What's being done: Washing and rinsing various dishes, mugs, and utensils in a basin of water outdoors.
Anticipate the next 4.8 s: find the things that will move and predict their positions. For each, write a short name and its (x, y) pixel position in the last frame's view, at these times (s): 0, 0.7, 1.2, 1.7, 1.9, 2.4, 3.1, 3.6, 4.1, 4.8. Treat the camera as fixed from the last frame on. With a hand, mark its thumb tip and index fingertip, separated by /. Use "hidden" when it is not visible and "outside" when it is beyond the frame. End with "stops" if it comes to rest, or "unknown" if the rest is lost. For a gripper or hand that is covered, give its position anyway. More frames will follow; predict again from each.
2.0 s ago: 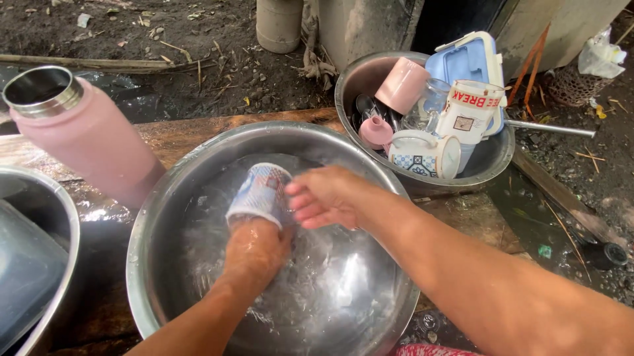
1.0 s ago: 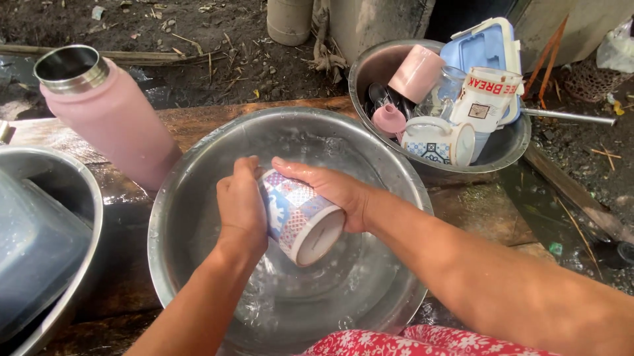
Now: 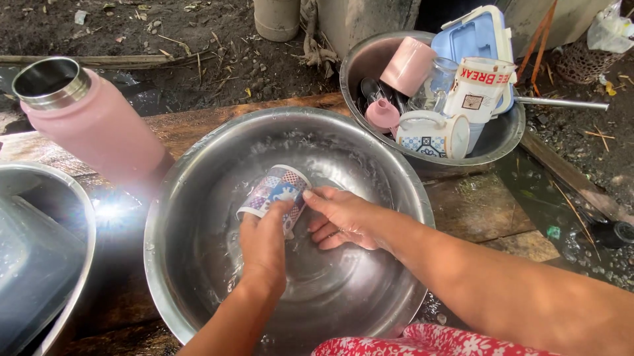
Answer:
patchwork patterned mug: (275, 198) (288, 190) (265, 180) (251, 203) (245, 197) (284, 229) (233, 209) (258, 205) (261, 196) (199, 89)
left hand: (284, 201)/(281, 195) (313, 222)/(295, 224) (289, 192)/(276, 208) (289, 232)/(273, 233) (284, 217)/(265, 209) (268, 177)/(277, 192) (249, 200)/(243, 201) (282, 237)/(268, 223) (217, 185)/(240, 185) (221, 102)/(209, 106)
right hand: (307, 193)/(306, 196) (317, 180)/(319, 190) (336, 191)/(333, 196) (312, 180)/(312, 189) (320, 195)/(317, 204) (248, 167)/(241, 191) (304, 175)/(296, 182) (320, 179)/(317, 185) (336, 187)/(338, 187) (332, 149)/(334, 144)

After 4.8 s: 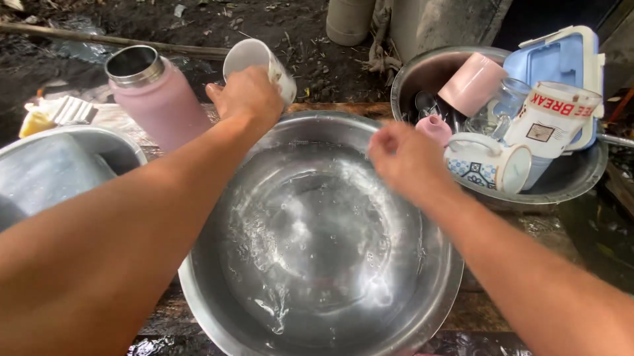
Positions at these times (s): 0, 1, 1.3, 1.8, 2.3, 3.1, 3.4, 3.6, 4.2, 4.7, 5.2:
patchwork patterned mug: (261, 74) (248, 106) stops
blue tile-patterned mug: (487, 164) (402, 147) (338, 193) (314, 207) (300, 184) (321, 214) (313, 215) (312, 201) (324, 203) (322, 157) (334, 68)
left hand: (278, 90)/(267, 92) (312, 183)/(322, 160) (323, 237)/(322, 209) (335, 249)/(319, 219) (328, 196)/(313, 188) (328, 218)/(325, 225) (329, 207)/(331, 208) (341, 208)/(340, 211) (339, 218)/(332, 221) (263, 162)/(295, 169) (303, 219)/(289, 199)
right hand: (374, 149)/(378, 145) (368, 113)/(378, 105) (309, 159)/(320, 166) (350, 167)/(349, 169) (350, 176)/(350, 182) (321, 180)/(311, 182) (344, 177)/(340, 181) (360, 185)/(356, 184) (374, 200)/(379, 198) (358, 138)/(319, 182) (336, 41)/(327, 41)

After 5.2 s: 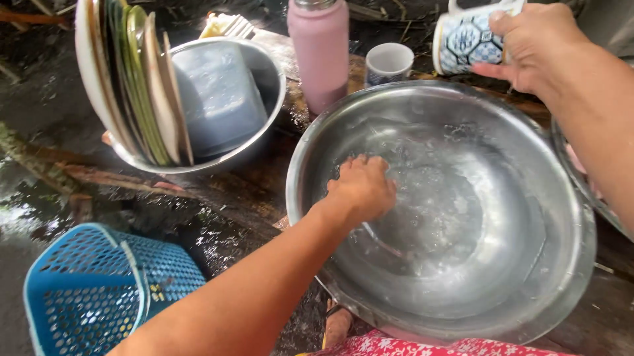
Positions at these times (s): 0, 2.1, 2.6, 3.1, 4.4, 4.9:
blue tile-patterned mug: (475, 42) (432, 78) stops
white Coffee Break mug: hidden hidden (434, 157) (391, 176) (383, 174) (379, 168)
left hand: (391, 183)/(380, 164) (403, 208)/(405, 179) (429, 199)/(428, 175) (392, 220)/(381, 206) (380, 214)/(380, 200) (406, 201)/(378, 197)

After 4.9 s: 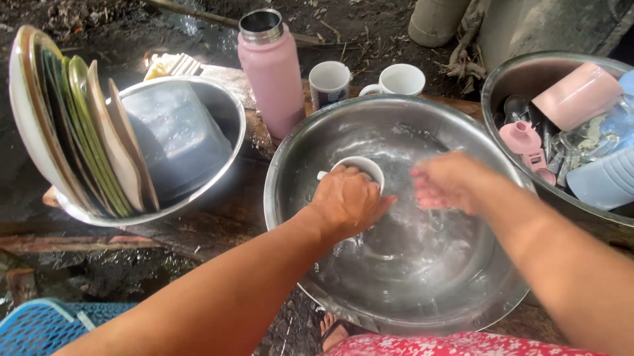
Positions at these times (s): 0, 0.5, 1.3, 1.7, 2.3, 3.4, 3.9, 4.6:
white Coffee Break mug: (357, 175) (370, 191) (374, 178) (393, 194) (366, 190) (376, 65) (378, 71) (362, 83)
left hand: (391, 202)/(363, 202) (342, 166)/(342, 176) (347, 169)/(339, 181) (345, 182)/(347, 193) (338, 155)/(355, 173) (349, 209)/(346, 179) (351, 214)/(347, 184) (370, 221)/(369, 192)
right hand: (418, 164)/(413, 175) (379, 160)/(378, 167) (384, 152)/(374, 172) (380, 229)/(383, 204) (367, 170)/(361, 174) (384, 61)/(391, 55) (374, 90)/(380, 90) (508, 113)/(520, 99)

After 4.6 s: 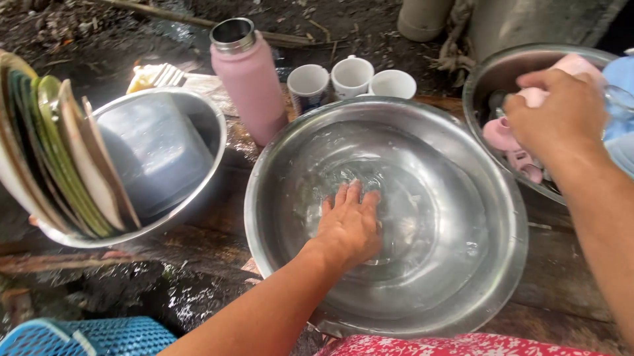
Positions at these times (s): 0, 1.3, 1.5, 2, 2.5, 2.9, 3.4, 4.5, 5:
light blue plastic cup: (621, 154) (361, 186) (364, 192) (360, 218) (379, 198) (363, 193) (387, 179) (416, 34) (398, 64)
left hand: (373, 223)/(370, 192) (371, 191)/(349, 184) (355, 190)/(345, 186) (334, 181)/(335, 192) (343, 197)/(336, 200) (343, 190)/(340, 186) (336, 199)/(322, 192) (372, 273)/(363, 187) (372, 272)/(361, 184)
right hand: (510, 102)/(522, 87) (387, 179)/(403, 186) (379, 184)/(389, 157) (367, 248)/(377, 236) (381, 229)/(379, 218) (372, 171)/(369, 179) (372, 189)/(384, 187) (419, 62)/(419, 50) (484, 79)/(508, 38)

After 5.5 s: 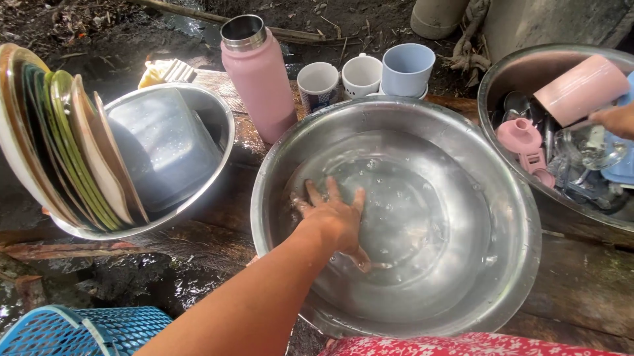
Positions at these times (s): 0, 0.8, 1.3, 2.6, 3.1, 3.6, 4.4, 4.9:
clear glass mug: (592, 145) (382, 187) (380, 218) (348, 210) (357, 195) (355, 198) (356, 200) (345, 212)
left hand: (365, 273)/(358, 185) (366, 205)/(358, 196) (376, 268)/(393, 219) (372, 226)/(333, 172) (363, 168)/(364, 181) (354, 166)/(378, 188) (359, 164)/(384, 193) (374, 208)/(353, 188)
right hand: (575, 137)/(596, 132) (394, 165)/(409, 158) (395, 189)/(394, 188) (389, 175)/(379, 182) (380, 131)/(370, 141) (397, 159)/(382, 174) (389, 159)/(379, 169) (360, 133)/(352, 156)

